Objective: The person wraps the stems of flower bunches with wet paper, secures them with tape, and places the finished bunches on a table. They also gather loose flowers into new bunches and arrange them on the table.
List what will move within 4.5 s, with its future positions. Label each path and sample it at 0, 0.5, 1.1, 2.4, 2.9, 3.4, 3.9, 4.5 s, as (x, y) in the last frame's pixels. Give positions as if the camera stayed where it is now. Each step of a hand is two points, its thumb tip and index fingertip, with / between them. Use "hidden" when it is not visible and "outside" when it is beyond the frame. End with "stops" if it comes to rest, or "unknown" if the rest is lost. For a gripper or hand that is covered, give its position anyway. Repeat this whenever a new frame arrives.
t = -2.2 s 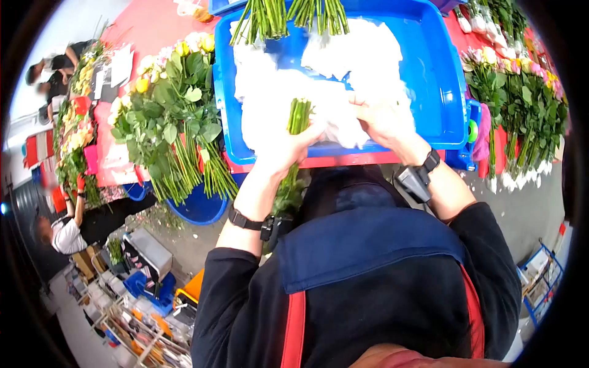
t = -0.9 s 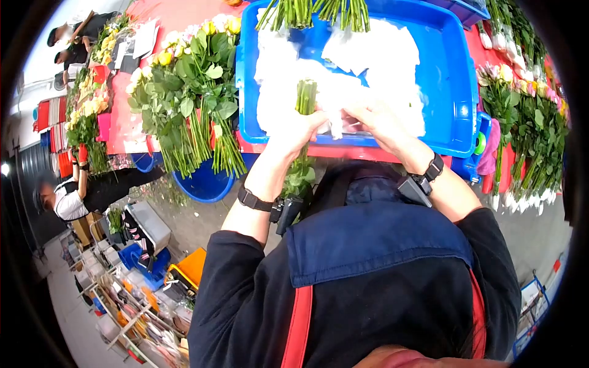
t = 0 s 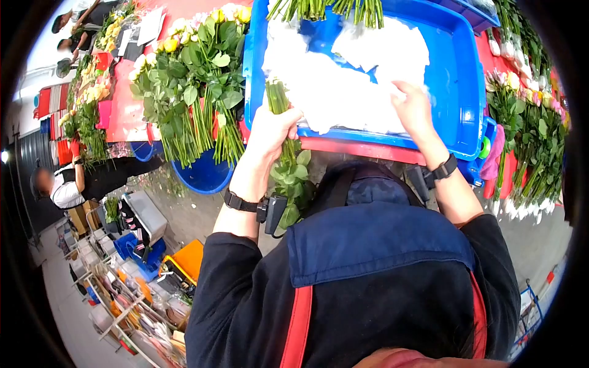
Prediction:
bunch of mixed roses: (291, 167) (287, 170) (284, 176) (341, 176) (403, 208) (396, 198) (331, 171) (318, 165)
wet white paper sheet: (368, 103) (361, 102) (352, 101) (373, 114) (443, 155) (433, 145) (357, 113) (353, 110)
small clear plastic bag: hidden hidden hidden hidden hidden hidden (394, 58) (361, 113)
left hand: (303, 112)/(295, 112) (296, 114)/(288, 109) (326, 124)/(322, 123) (355, 121)/(364, 133) (436, 164)/(436, 165) (428, 150)/(429, 152) (351, 122)/(353, 126) (338, 118)/(346, 120)
right hand: (392, 93)/(396, 84) (380, 96)/(372, 94) (363, 103)/(360, 74) (360, 113)/(354, 117) (487, 179)/(487, 178) (479, 142)/(476, 138) (401, 63)/(403, 61) (365, 120)/(367, 117)

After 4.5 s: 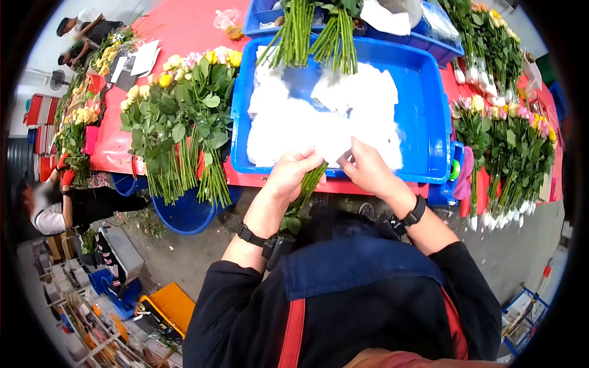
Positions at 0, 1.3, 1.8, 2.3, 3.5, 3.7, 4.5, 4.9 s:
bunch of mixed roses: (302, 198) (271, 212) (343, 233) (401, 256) (420, 259) (414, 250) (410, 282) (406, 270)
wet white paper sheet: (331, 147) (303, 145) (388, 147) (451, 191) (472, 247) (467, 224) (456, 251) (467, 227)
small clear plastic bag: (339, 150) (299, 160) (382, 162) (444, 193) (468, 248) (464, 226) (453, 253) (464, 229)
left hand: (319, 154)/(326, 156) (292, 149)/(289, 145) (368, 188)/(372, 181) (435, 227)/(433, 206) (456, 263)/(447, 258) (452, 242)/(446, 233) (442, 271)/(434, 266) (441, 237)/(436, 233)
right hand: (342, 156)/(343, 153) (308, 193)/(307, 189) (357, 203)/(348, 205) (433, 217)/(429, 212) (456, 226)/(461, 215) (451, 221)/(453, 213) (448, 250)/(442, 239) (456, 249)/(449, 252)

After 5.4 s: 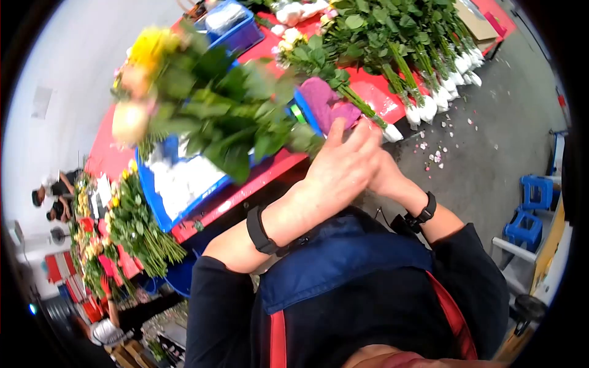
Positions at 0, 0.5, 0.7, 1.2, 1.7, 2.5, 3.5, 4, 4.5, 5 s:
bunch of mixed roses: (225, 110) (457, 8) outside (450, 2) hidden hidden hidden hidden hidden hidden
bunch of roses with wrapped stems: (324, 69) (321, 72) (317, 78) (336, 40) outside (360, 33) hidden hidden hidden hidden
bunch of mixed roses: hidden hidden hidden hidden hidden (134, 222) (112, 251) (156, 267) (180, 254) (181, 245)
wet white paper sheet: (422, 99) (475, 69) (488, 63) hidden hidden hidden hidden hidden hidden hidden
wet white paper sheet: hidden hidden hidden hidden hidden hidden hidden hidden (176, 192) (190, 166)
small clear plastic bag: (422, 99) (476, 67) (488, 60) hidden hidden hidden hidden hidden hidden hidden
left hand: (365, 163)/(364, 156) (361, 85)/(355, 96) (357, 85)/(354, 93) (395, 45)/(393, 50) (467, 23)/(451, 13) (170, 203)/(173, 201) (121, 247)/(121, 238) (191, 242)/(189, 240) (179, 220)/(182, 228) (181, 209)/(185, 217)
right hand: (351, 173)/(350, 160) (472, 81)/(474, 83) (486, 55)/(487, 56) (465, 38)/(473, 31) (465, 36)/(467, 30) (381, 67)/(380, 57) (155, 256)/(160, 247) (186, 236)/(182, 229) (179, 197)/(179, 190) (185, 158)/(188, 154)

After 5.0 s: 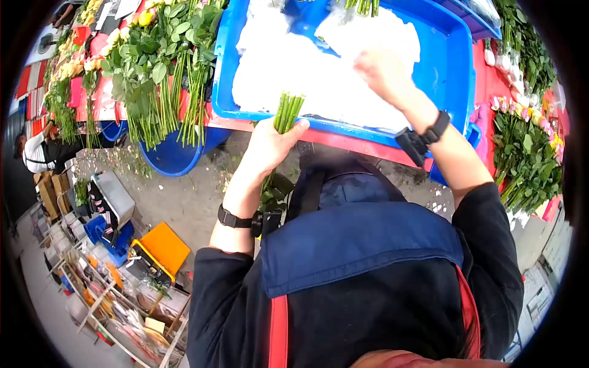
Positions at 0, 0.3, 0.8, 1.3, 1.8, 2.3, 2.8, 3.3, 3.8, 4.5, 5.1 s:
bunch of mixed roses: (274, 184) (273, 187) (284, 182) (324, 176) (327, 181) (320, 192) (342, 180) (348, 168) (308, 158) (236, 179) (260, 193)
wet white paper sheet: (354, 78) (333, 88) (387, 93) (390, 104) (380, 100) (371, 103) (369, 104) (376, 90) (317, 69) (304, 88) (314, 112)
small clear plastic bag: hidden hidden hidden hidden hidden hidden hidden hidden hidden (402, 17) (326, 106)
left hand: (304, 125)/(296, 137) (307, 128)/(300, 136) (324, 116)/(324, 115) (362, 109)/(354, 104) (369, 113)/(361, 115) (369, 129)/(365, 120) (352, 99)/(364, 112) (362, 94)/(368, 99) (313, 82)/(322, 92) (305, 108)/(308, 119) (298, 125)/(304, 129)
right hand: (360, 65)/(366, 65) (334, 91)/(341, 88) (412, 88)/(411, 86) (412, 100)/(413, 91) (397, 95)/(393, 83) (370, 114)/(364, 87) (361, 115)/(347, 97) (370, 96)/(353, 82) (379, 51)/(376, 39) (384, 51)/(382, 50) (313, 124)/(309, 117)

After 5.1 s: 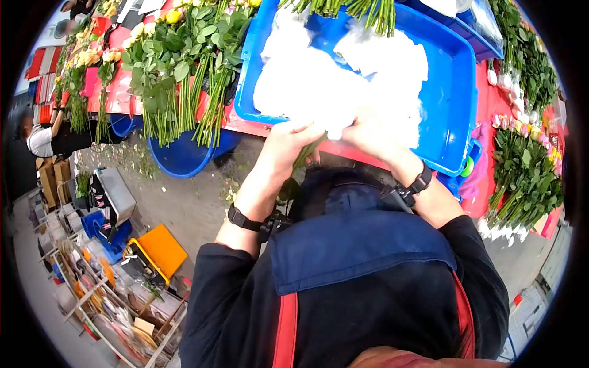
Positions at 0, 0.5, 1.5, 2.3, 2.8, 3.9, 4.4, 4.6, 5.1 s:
bunch of mixed roses: (281, 189) (215, 185) (333, 203) (390, 213) (419, 251) (403, 265) (469, 221) (545, 181) (528, 181)
wet white paper sheet: (335, 118) (297, 101) (404, 128) (463, 213) (468, 247) (462, 232) hidden hidden hidden
small clear plastic bag: (344, 115) (293, 108) (392, 141) (460, 214) (463, 247) (457, 236) hidden hidden hidden
left hand: (321, 128)/(325, 133) (289, 120)/(284, 119) (379, 170)/(380, 157) (436, 218)/(430, 209) (448, 256)/(442, 250) (437, 252)/(431, 249) (469, 242)/(468, 241) (503, 271)/(510, 269) (449, 223)/(461, 212)
right hand: (332, 130)/(328, 124) (291, 136)/(286, 130) (387, 168)/(377, 168) (459, 230)/(459, 227) (457, 221)/(463, 214) (448, 240)/(448, 233) (468, 254)/(473, 244) (498, 252)/(500, 251) (512, 215)/(515, 214)

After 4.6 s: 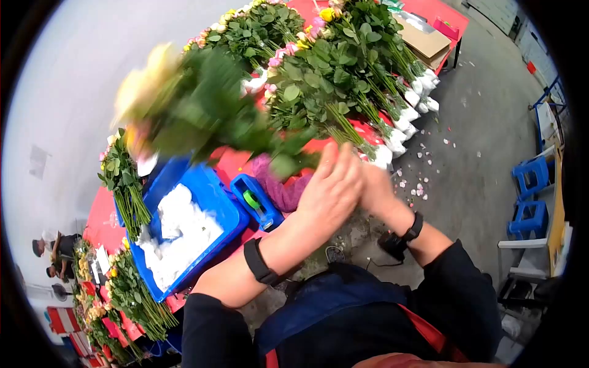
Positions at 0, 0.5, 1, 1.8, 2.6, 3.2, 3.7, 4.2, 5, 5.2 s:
bunch of mixed roses: (225, 115) (348, 76) (324, 87) hidden hidden hidden hidden hidden hidden hidden
bunch of mixed roses: hidden hidden (133, 289) (118, 310) (170, 331) (170, 330) (163, 304) (168, 295) stops
wet white paper sheet: hidden hidden hidden hidden hidden (151, 282) (153, 271) (163, 259) (167, 259) (170, 261)
left hand: (349, 192)/(355, 172) (259, 252)/(254, 236) (150, 304)/(151, 303) (125, 310)/(125, 307) (171, 304)/(173, 309) (159, 303)/(162, 304) (147, 273)/(149, 276) (160, 266)/(158, 266) (164, 264)/(162, 266) (167, 267)/(165, 267)
right hand: (347, 182)/(350, 175) (384, 108)/(389, 100) (356, 114)/(369, 100) (150, 322)/(146, 311) (167, 276)/(168, 271) (151, 281)/(150, 280) (152, 263)/(154, 265) (165, 250)/(168, 252) (171, 257)/(168, 250) (174, 257)/(173, 255)

